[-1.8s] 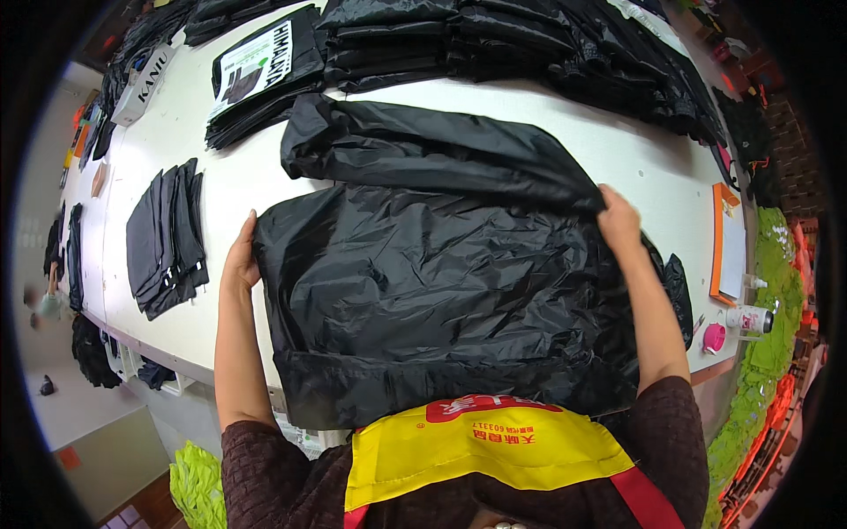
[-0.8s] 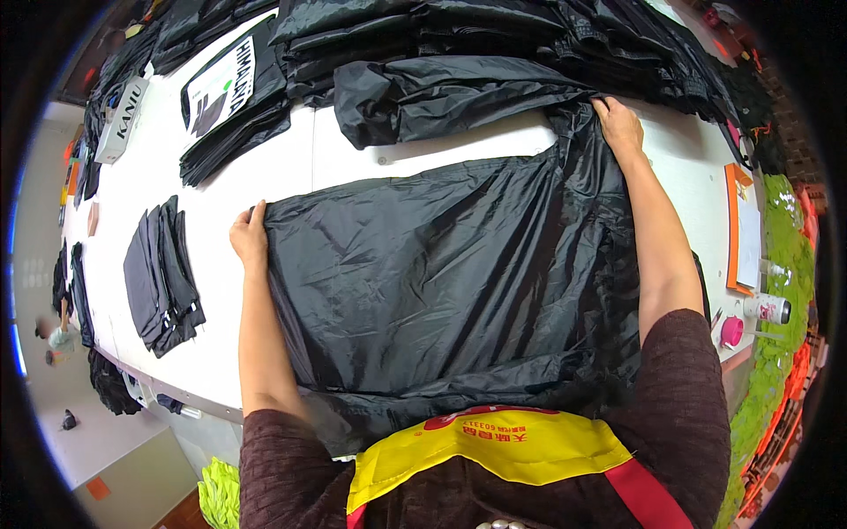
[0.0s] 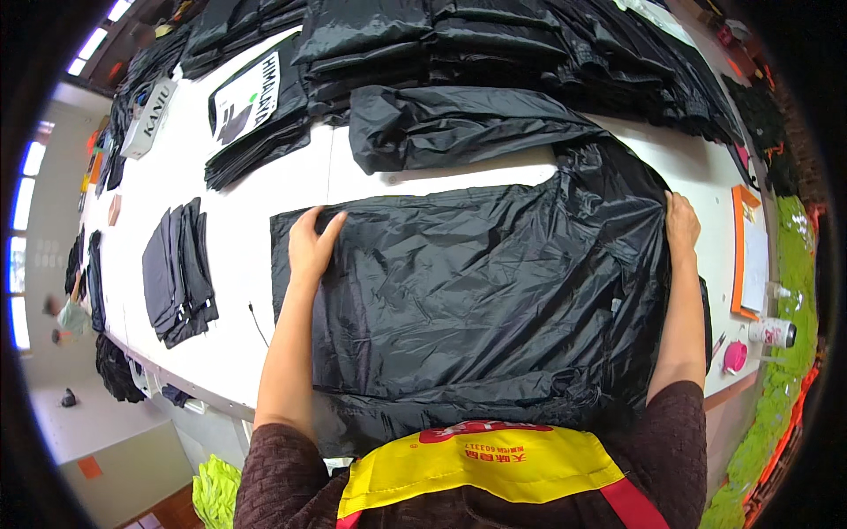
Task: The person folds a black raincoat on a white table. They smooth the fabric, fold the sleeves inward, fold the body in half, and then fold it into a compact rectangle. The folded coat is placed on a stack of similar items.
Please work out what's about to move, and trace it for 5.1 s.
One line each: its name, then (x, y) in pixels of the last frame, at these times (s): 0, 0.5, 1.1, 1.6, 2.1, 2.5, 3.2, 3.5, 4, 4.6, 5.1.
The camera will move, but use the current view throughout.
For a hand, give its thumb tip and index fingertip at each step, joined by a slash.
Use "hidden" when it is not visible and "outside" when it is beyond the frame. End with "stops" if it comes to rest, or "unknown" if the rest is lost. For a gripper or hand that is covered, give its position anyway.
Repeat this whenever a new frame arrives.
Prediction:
black raincoat: (476, 278) (500, 285) (485, 310) (440, 325) (448, 333) (464, 311) (464, 313) (424, 370) (438, 403) (475, 361) (489, 368)
left hand: (344, 219)/(319, 204) (340, 32)/(348, 46) (296, 340)/(296, 324) (207, 267)/(218, 264) (257, 285)/(265, 283) (288, 275)/(277, 268) (296, 257)/(287, 242) (257, 336)/(240, 321) (298, 395)/(293, 392) (296, 373)/(304, 365) (374, 382)/(356, 357)
right hand: (667, 192)/(673, 200) (616, 194)/(623, 187) (570, 269)/(568, 248) (690, 260)/(699, 254) (665, 294)/(670, 283) (648, 285)/(678, 259) (613, 237)/(614, 212) (670, 325)/(671, 316) (550, 452)/(542, 430) (583, 385)/(566, 377) (536, 410)/(537, 386)

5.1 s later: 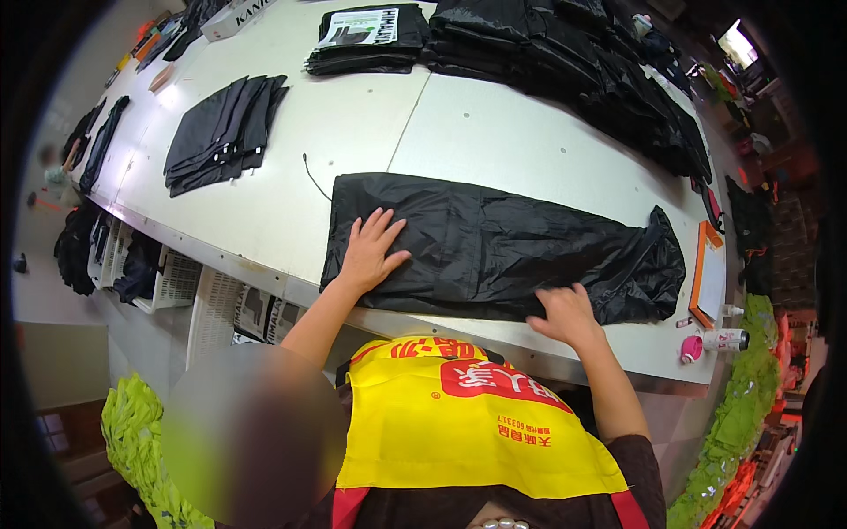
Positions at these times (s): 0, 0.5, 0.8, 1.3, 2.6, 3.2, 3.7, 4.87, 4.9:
black raincoat: (510, 254) (512, 253) (543, 254) (534, 267) (523, 257) (545, 271) (567, 270) (488, 213) (482, 216)
left hand: (402, 249)/(397, 220) (350, 249)/(342, 250) (433, 224)/(434, 214) (489, 254)/(472, 251) (498, 316)/(504, 300) (494, 276)/(502, 224) (497, 278)/(503, 219) (505, 220)/(507, 182) (506, 222)/(508, 180)
right hand: (536, 312)/(539, 290) (444, 292)/(432, 262) (406, 295)/(401, 263) (599, 138)/(597, 141) (563, 294)/(551, 286) (633, 292)/(649, 281) (704, 275)/(695, 264) (522, 278)/(525, 276) (520, 279)/(524, 276)

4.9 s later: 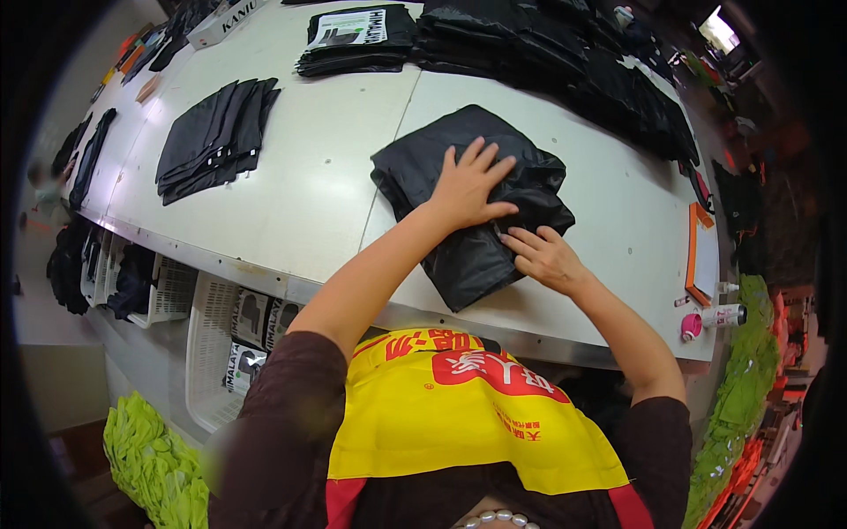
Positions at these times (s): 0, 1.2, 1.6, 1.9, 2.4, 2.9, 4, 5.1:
black raincoat: (483, 205) (491, 242) (500, 240) (491, 233) (503, 242) (578, 270) (566, 268) (560, 281)
black fabric pouch: (195, 132) (195, 132) (195, 132) (195, 132) (195, 132) (197, 132) (448, 214) (428, 208)
left hand: (507, 209)/(508, 169) (438, 260)/(462, 243) (457, 265)/(468, 252) (473, 257)/(471, 246) (406, 168)/(412, 159) (220, 135)/(218, 138) (451, 263)/(455, 250) (537, 300)/(535, 283)
right hand: (523, 264)/(526, 261) (507, 221)/(536, 209) (509, 223)/(530, 214) (484, 225)/(519, 203) (507, 266)/(535, 225) (571, 271)/(592, 262) (569, 258)/(580, 239) (539, 302)/(569, 277)

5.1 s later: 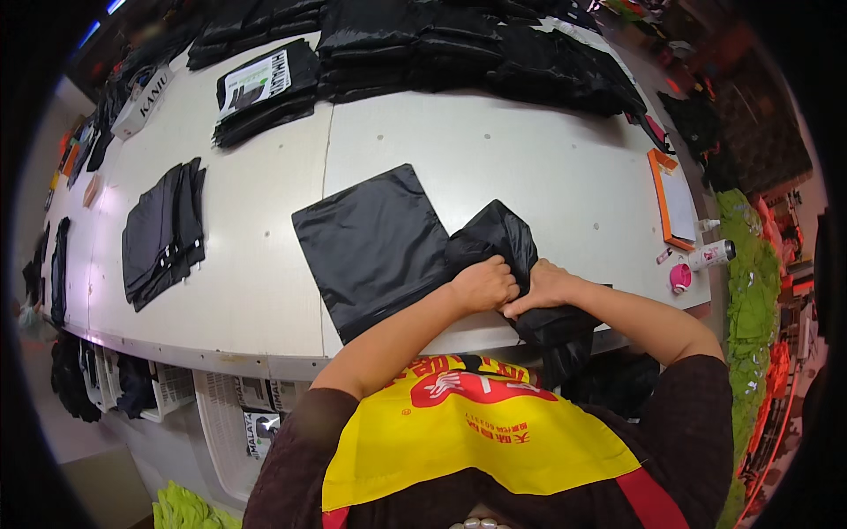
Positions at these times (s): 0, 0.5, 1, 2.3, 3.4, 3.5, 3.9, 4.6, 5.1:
black raincoat: (529, 284) (530, 280) (531, 281) (479, 309) (467, 267) (459, 264) (458, 248) (430, 255) (432, 252)
black fabric pouch: (375, 251) (384, 260) (384, 261) (386, 195) (454, 177) (462, 177) (466, 174) (438, 180) (426, 174)
left hand: (511, 311)/(505, 294) (385, 296)/(386, 282) (374, 307)/(370, 293) (415, 336)/(410, 310) (442, 305)/(450, 297) (446, 289)/(451, 277) (454, 277)/(450, 276) (449, 293)/(449, 305) (379, 233)/(381, 227)
right hand: (512, 314)/(539, 275) (529, 306)/(550, 264) (529, 303)/(550, 259) (457, 295)/(472, 244) (478, 210)/(478, 223) (469, 250)/(483, 217) (477, 293)/(475, 235) (443, 260)/(418, 246) (453, 260)/(428, 251)

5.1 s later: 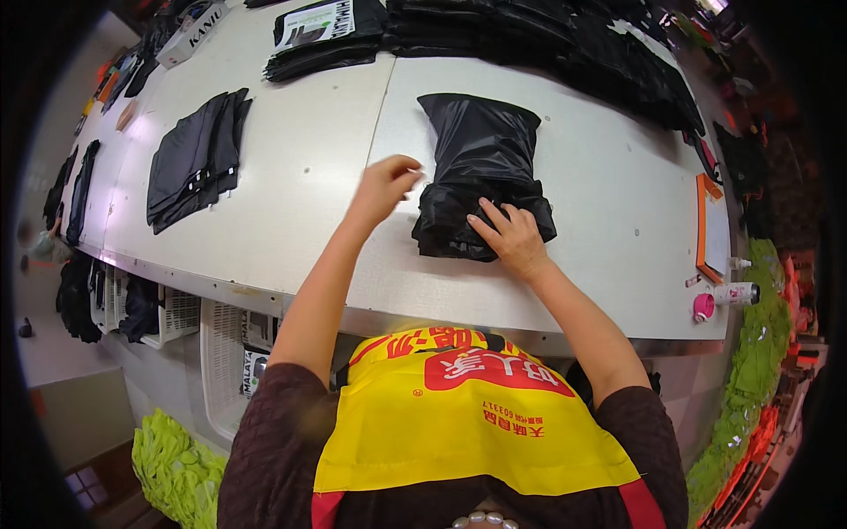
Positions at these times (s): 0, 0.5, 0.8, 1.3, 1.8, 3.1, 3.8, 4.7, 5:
black raincoat: (474, 218) (492, 223) (489, 228) (496, 219) (505, 219) (490, 228) (466, 207) (477, 215) (484, 228)
black fabric pouch: (482, 139) (488, 143) (485, 139) (462, 124) (468, 115) (490, 143) (495, 151) (495, 158) (493, 161)
left hand: (424, 188)/(427, 183) (450, 187)/(452, 180) (447, 189)/(444, 187) (462, 174)/(474, 157) (491, 172)/(498, 159) (439, 200)/(445, 148) (393, 194)/(398, 186) (469, 247)/(481, 227) (453, 260)/(456, 256)
right hand: (493, 231)/(470, 216) (466, 197)/(484, 181) (446, 216)/(467, 192) (465, 188)/(468, 191) (460, 161)/(463, 153) (484, 188)/(497, 167) (497, 235)/(481, 188) (491, 243)/(473, 183) (486, 235)/(465, 224)

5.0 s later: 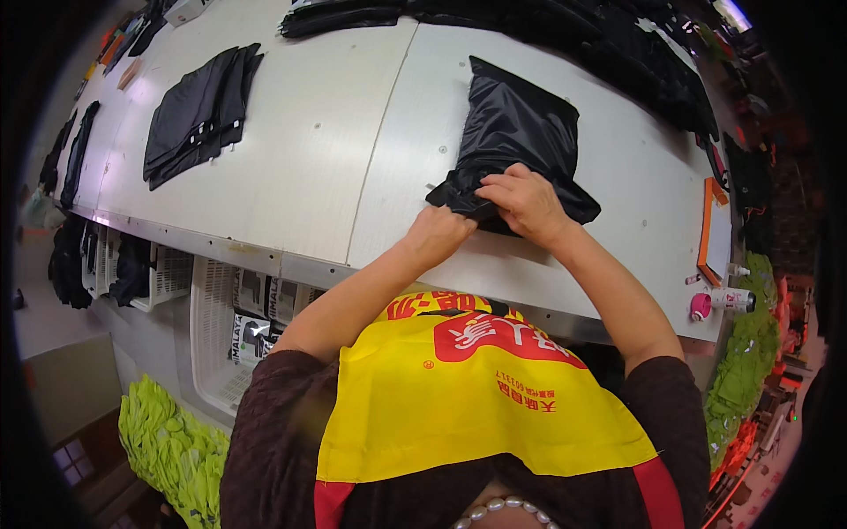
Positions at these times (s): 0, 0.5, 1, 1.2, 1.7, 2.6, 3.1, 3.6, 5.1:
black raincoat: (500, 198) (521, 209) (526, 217) (522, 214) (503, 183) (476, 181) (454, 194) (439, 192) (434, 181)
black fabric pouch: (516, 132) (519, 137) (525, 146) (530, 145) (513, 142) (499, 152) (470, 155) (467, 156) (462, 141)
left hand: (464, 229)/(467, 226) (481, 235)/(483, 233) (490, 244)/(500, 232) (482, 237)/(487, 226) (516, 234)/(510, 228) (513, 230)/(511, 226) (486, 247)/(489, 244) (484, 253)/(481, 251) (470, 238)/(463, 222)
right hand: (503, 206)/(483, 192) (481, 213)/(473, 201) (555, 254)/(549, 202) (554, 249)/(548, 199) (548, 194)/(521, 155) (527, 196)/(523, 185) (517, 229)/(521, 211) (481, 230)/(482, 215) (478, 198)/(476, 190)

